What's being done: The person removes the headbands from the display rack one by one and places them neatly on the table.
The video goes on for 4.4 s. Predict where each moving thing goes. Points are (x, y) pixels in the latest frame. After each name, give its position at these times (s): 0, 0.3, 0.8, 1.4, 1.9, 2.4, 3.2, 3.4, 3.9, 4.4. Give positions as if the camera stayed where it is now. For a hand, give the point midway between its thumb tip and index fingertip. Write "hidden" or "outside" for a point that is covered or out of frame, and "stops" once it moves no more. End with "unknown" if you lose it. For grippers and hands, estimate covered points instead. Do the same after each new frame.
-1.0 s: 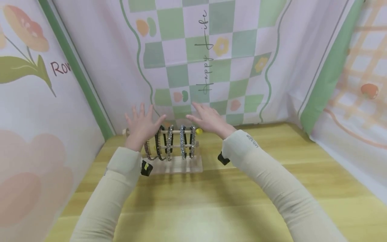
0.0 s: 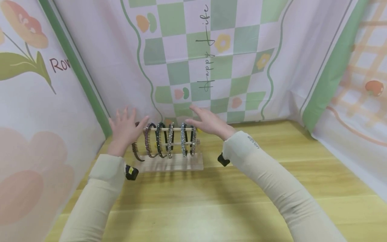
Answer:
black toothed headband with silver-grey rhinestones: (193, 140) (193, 140) (193, 140) (194, 140) (195, 138) (197, 136) (202, 133) (205, 132) (217, 125) (225, 126)
left hand: (149, 112) (144, 113) (137, 118) (136, 124) (137, 126) unknown
right hand: (196, 113) (196, 116) (197, 123) (197, 128) (198, 127) (200, 123) (206, 117) (211, 114) (227, 110) (238, 114)

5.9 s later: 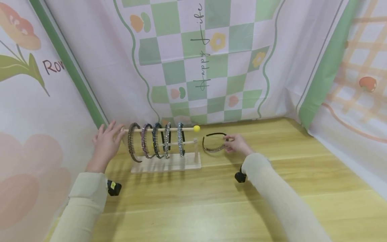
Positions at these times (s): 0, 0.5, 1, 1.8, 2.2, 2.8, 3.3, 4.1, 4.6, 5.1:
black toothed headband with light blue rhinestones: (181, 140) (181, 140) (181, 140) (181, 140) (181, 140) (181, 140) (181, 140) (181, 140) (183, 137) (187, 130)
right hand: (232, 141) (230, 146) (229, 149) (228, 141) (223, 133) (211, 121) (196, 122) (185, 129) (187, 125) (192, 117)

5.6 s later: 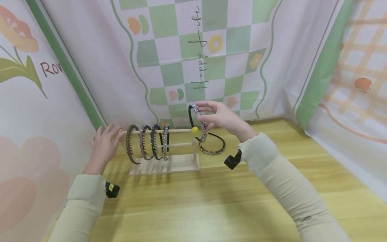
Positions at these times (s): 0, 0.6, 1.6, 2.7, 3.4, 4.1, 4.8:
black toothed headband with light blue rhinestones: (198, 123) (220, 121) (232, 123) (241, 141) stops
right hand: (205, 111) (230, 114) (245, 129) (253, 151) (252, 150) (243, 132) (230, 119)

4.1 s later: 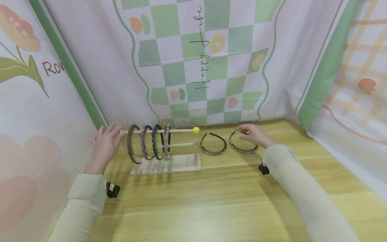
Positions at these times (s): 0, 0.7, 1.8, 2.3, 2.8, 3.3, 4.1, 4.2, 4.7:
black toothed headband with champagne rhinestones: (167, 142) (167, 142) (167, 142) (167, 142) (167, 142) (167, 143) (170, 137) (171, 135) (179, 126)
right hand: (245, 133) (232, 119) (194, 130) (183, 137) (178, 133) (174, 130) (179, 125) (180, 123) (191, 113)

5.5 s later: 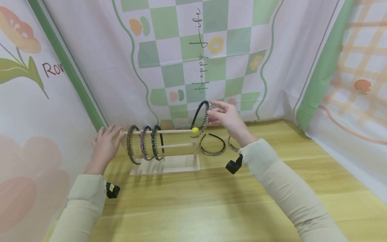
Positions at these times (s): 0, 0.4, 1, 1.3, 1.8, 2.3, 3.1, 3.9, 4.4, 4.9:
black toothed headband with champagne rhinestones: (201, 119) (216, 117) (239, 113) (247, 113) (262, 119) (272, 131) (272, 136) (272, 139) stops
right hand: (217, 107) (232, 106) (256, 103) (265, 105) (281, 114) (291, 126) (290, 140) (294, 144) (293, 144) (288, 137)

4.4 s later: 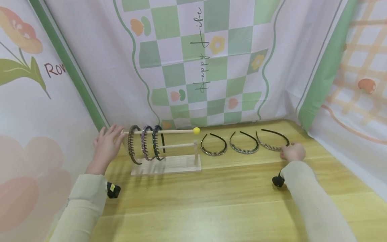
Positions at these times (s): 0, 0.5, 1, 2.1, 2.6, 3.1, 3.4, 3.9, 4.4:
right hand: (295, 145) (290, 137) (277, 126) (237, 104) (218, 100) (201, 102) (191, 106) (177, 116) (170, 126)

